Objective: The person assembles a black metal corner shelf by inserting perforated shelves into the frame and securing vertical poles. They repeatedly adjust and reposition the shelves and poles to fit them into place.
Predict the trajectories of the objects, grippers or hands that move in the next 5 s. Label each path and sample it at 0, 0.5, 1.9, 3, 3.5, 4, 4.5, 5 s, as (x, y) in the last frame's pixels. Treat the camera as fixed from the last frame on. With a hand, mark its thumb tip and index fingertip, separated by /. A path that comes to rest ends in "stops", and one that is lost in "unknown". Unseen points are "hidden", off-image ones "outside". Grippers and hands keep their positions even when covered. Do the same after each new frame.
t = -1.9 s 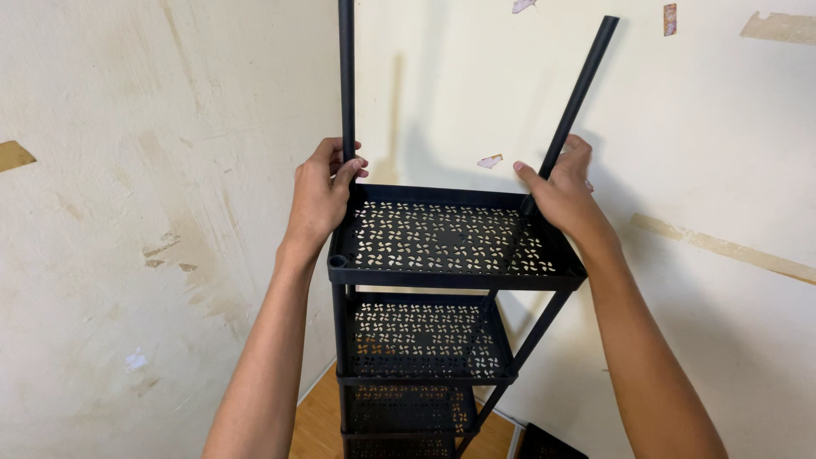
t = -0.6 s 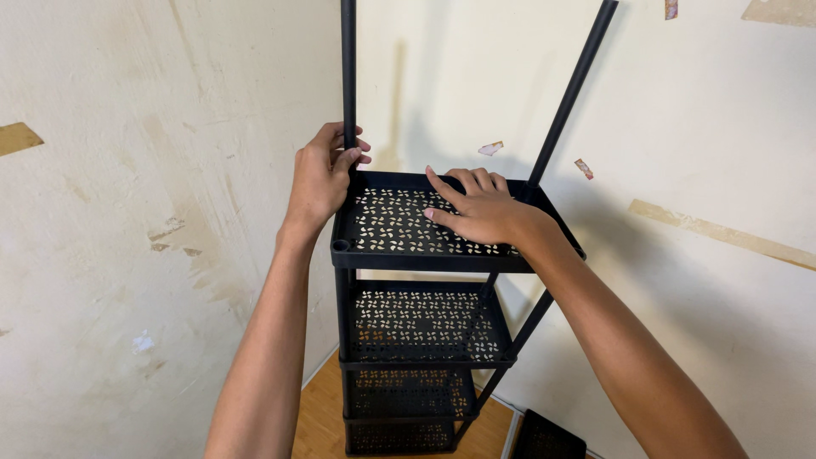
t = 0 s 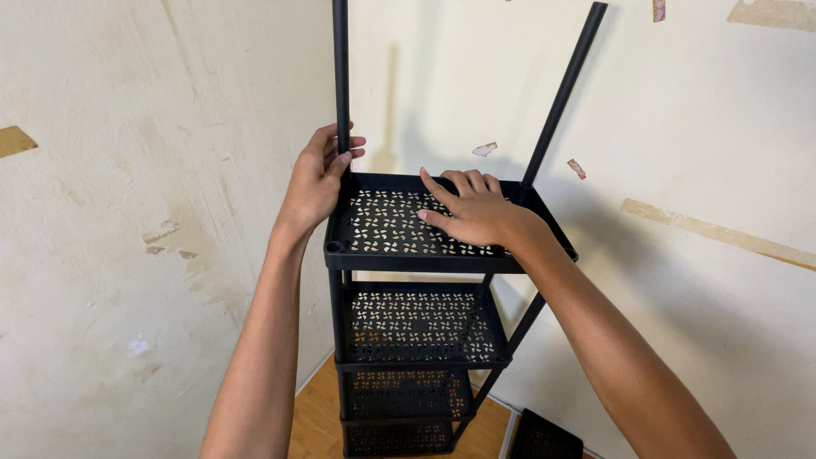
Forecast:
right hand: (424, 213)/(425, 175) (424, 213)/(425, 174) (461, 226)/(465, 172) (430, 230)/(434, 170) (557, 120)/(580, 94) (518, 153)/(529, 132) (494, 197)/(547, 126) (483, 218)/(481, 167)

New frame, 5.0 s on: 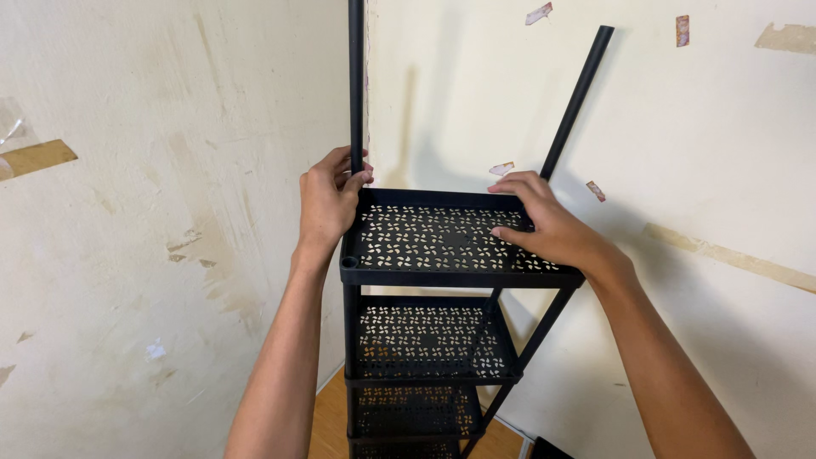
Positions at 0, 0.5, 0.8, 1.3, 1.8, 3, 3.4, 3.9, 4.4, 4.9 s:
right hand: (494, 237)/(493, 187) (474, 241)/(478, 191) (474, 240)/(481, 190) unknown

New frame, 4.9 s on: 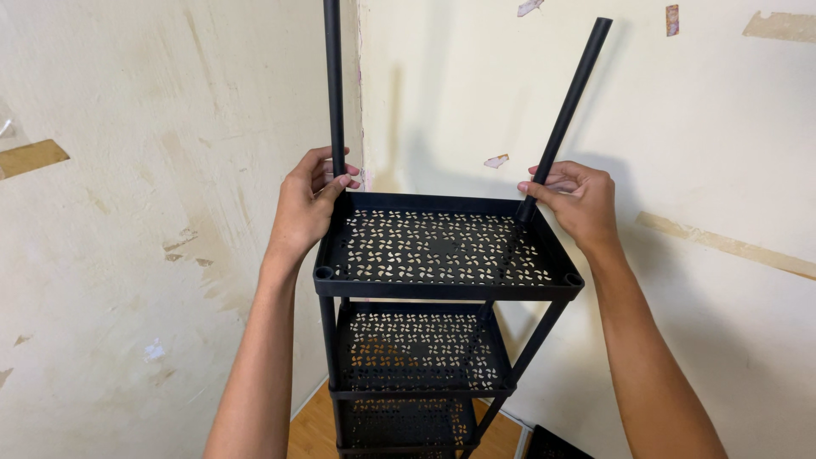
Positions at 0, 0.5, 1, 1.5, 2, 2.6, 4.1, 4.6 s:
right hand: (525, 185)/(531, 173) (526, 151)/(530, 168) (528, 147)/(548, 175) (520, 187)/(547, 183) (523, 189)/(541, 179) (527, 179)/(529, 169) (492, 218)/(550, 143) (497, 209)/(546, 147)

